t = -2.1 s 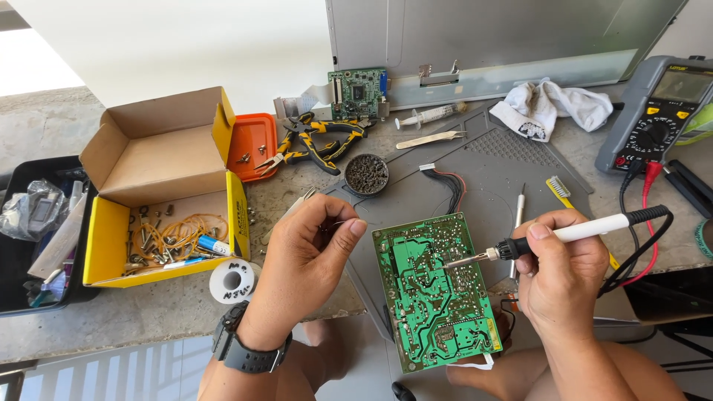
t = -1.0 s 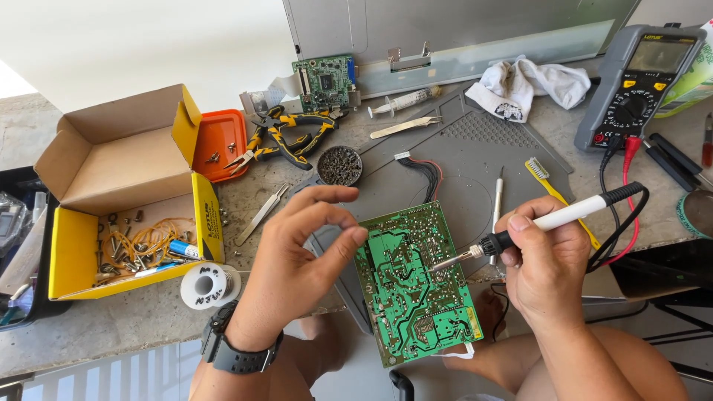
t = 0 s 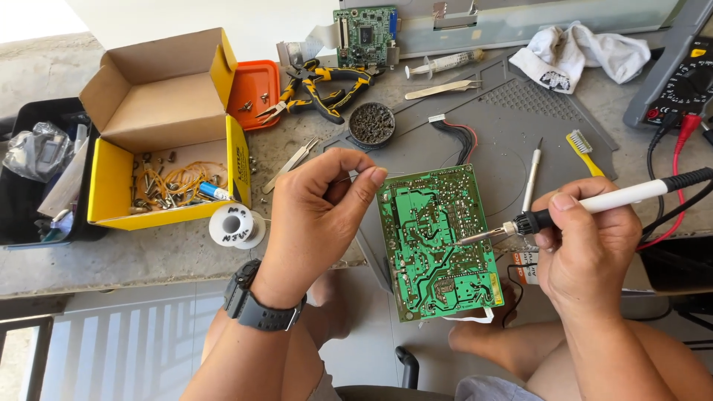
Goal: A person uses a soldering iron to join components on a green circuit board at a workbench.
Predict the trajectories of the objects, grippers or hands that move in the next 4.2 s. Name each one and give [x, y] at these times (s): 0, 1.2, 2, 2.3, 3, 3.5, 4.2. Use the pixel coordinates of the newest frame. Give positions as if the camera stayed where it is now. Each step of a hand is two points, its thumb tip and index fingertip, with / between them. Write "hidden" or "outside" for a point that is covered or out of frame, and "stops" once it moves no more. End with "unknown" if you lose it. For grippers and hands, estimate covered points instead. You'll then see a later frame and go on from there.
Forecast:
white and black soldering iron: [574, 211] [574, 200] [593, 182] [589, 180] [576, 183] [588, 189] [586, 187]
thin solder wire: [372, 166] [364, 147] [368, 158] [365, 162] [403, 179] [416, 180] [361, 130]
left hand: [380, 172]/[373, 185] [363, 152]/[354, 168] [368, 166]/[365, 181] [366, 168]/[361, 182] [407, 184]/[400, 184] [419, 185]/[411, 188] [358, 135]/[353, 140]
right hand: [562, 198]/[559, 209] [563, 189]/[560, 198] [591, 167]/[582, 178] [586, 167]/[580, 177] [569, 171]/[565, 180] [575, 174]/[578, 184] [572, 172]/[575, 179]

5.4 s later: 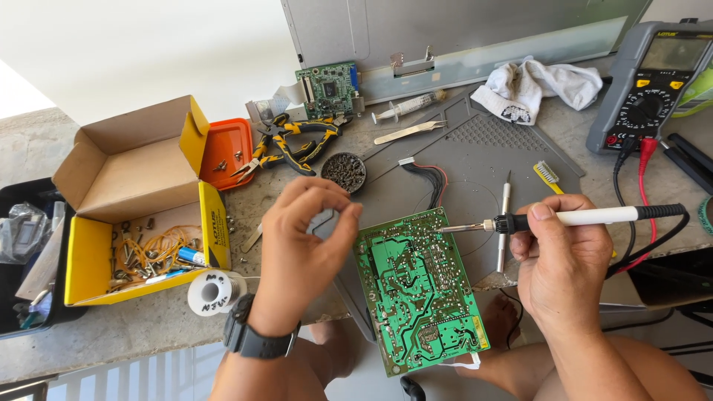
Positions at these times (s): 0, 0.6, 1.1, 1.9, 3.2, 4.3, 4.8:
thin solder wire: [349, 204] [393, 231] [394, 232] [395, 232] [394, 232] [403, 233] [402, 232]
left hand: [355, 207]/[349, 216] [396, 234]/[389, 237] [397, 235]/[387, 239] [396, 233]/[388, 238] [395, 234]/[387, 239] [404, 237]/[397, 239] [403, 236]/[397, 239]

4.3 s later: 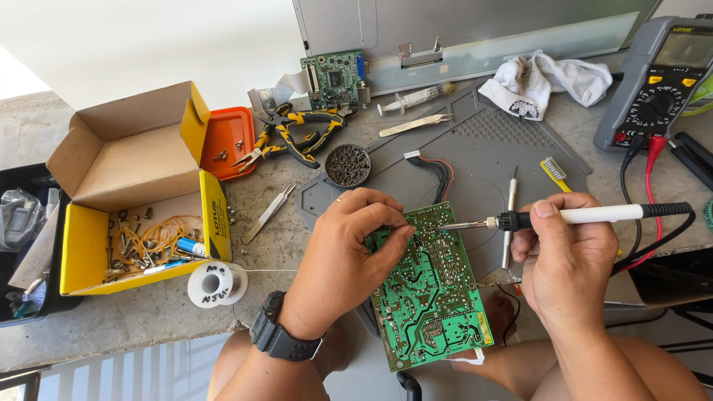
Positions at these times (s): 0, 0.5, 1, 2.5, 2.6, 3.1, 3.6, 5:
thin solder wire: [409, 225] [409, 224] [405, 221] [400, 222] [401, 221] [403, 224] [403, 224] [390, 215]
left hand: [410, 229]/[403, 231] [410, 228]/[403, 231] [406, 224]/[396, 228] [399, 225]/[392, 228] [400, 226]/[392, 229] [403, 227]/[395, 232] [404, 227]/[396, 231] [389, 218]/[381, 224]

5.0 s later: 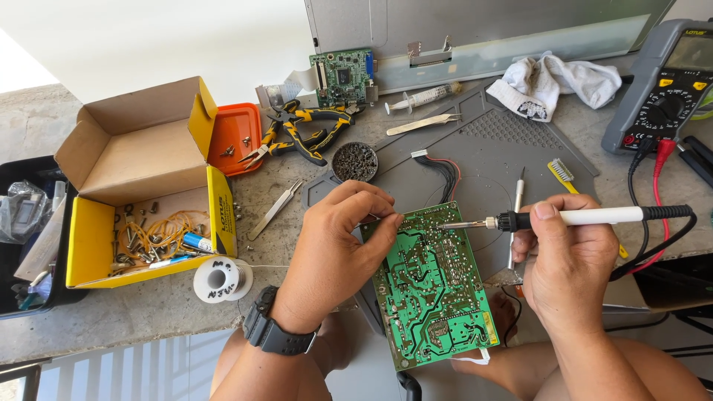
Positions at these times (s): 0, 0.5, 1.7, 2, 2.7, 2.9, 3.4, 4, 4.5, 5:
thin solder wire: [398, 214] [377, 205] [395, 222] stops
left hand: [397, 217]/[389, 223] [377, 208]/[369, 219] [393, 225]/[389, 227] stops

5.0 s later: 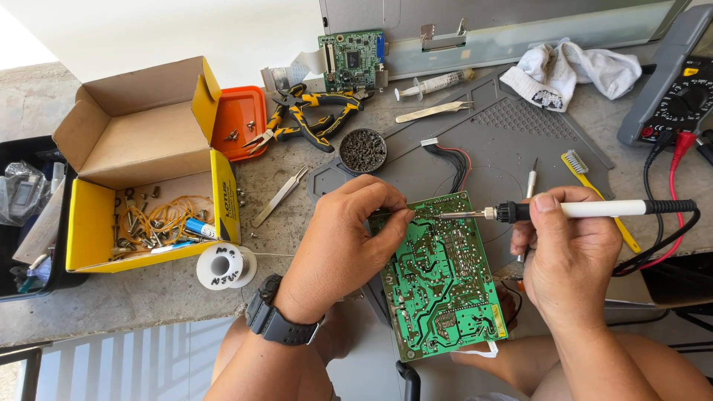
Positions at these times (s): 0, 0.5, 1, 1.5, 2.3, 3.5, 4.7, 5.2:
white and black soldering iron: [560, 211] [572, 205] [525, 234] [553, 251] [616, 220] [607, 226] [587, 225] [583, 225]
large green circuit board with white component side: [439, 275] [439, 275] [439, 275] [449, 284] [499, 300] [485, 273] [465, 256] [460, 256]
thin solder wire: [409, 209] [403, 205] [327, 219] stops
left hand: [406, 212]/[402, 217] [402, 207]/[396, 211] [325, 269]/[325, 255] [387, 283]/[382, 271] [441, 346]/[441, 334] [408, 316]/[423, 301] [396, 301]/[408, 293] [391, 304]/[407, 294]
right hand: [543, 196]/[542, 209] [559, 190]/[557, 199] [492, 228]/[492, 209] [517, 234]/[510, 216] [597, 250]/[610, 219] [563, 266]/[597, 216] [539, 264]/[579, 218] [535, 261]/[576, 218]

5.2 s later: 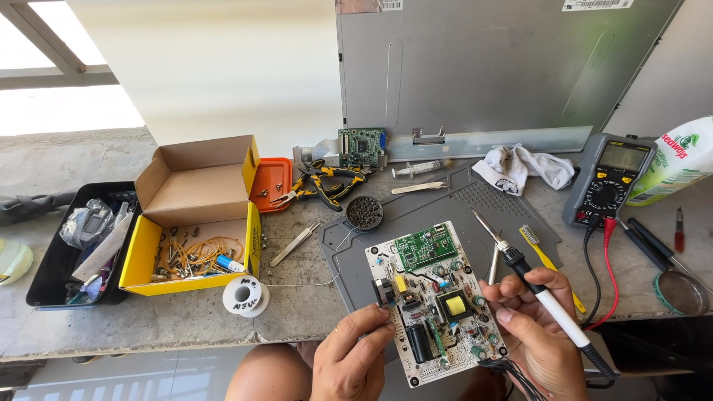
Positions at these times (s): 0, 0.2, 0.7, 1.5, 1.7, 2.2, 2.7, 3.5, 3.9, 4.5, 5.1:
white and black soldering iron: [536, 287] [534, 286] [532, 286] [535, 290] [536, 291] [536, 291] [533, 291] [534, 294] [535, 294] [543, 293] [600, 299]
left hand: [379, 337]/[392, 331] [377, 335]/[391, 330] [376, 333]/[390, 329] [383, 330]/[389, 327] [383, 329]/[390, 326] [381, 329]/[389, 327] [378, 328]/[387, 325] [380, 328]/[387, 326] [378, 329]/[386, 327] [367, 314]/[376, 309] [388, 296]/[385, 296]
right hand: [502, 317]/[529, 280] [502, 318]/[528, 281] [500, 316]/[526, 283] [500, 316]/[527, 282] [503, 317]/[527, 283] [500, 316]/[526, 283] [499, 316]/[524, 285] [499, 317]/[522, 286] [499, 319]/[523, 287] [501, 323]/[528, 281] [558, 303]/[573, 282]

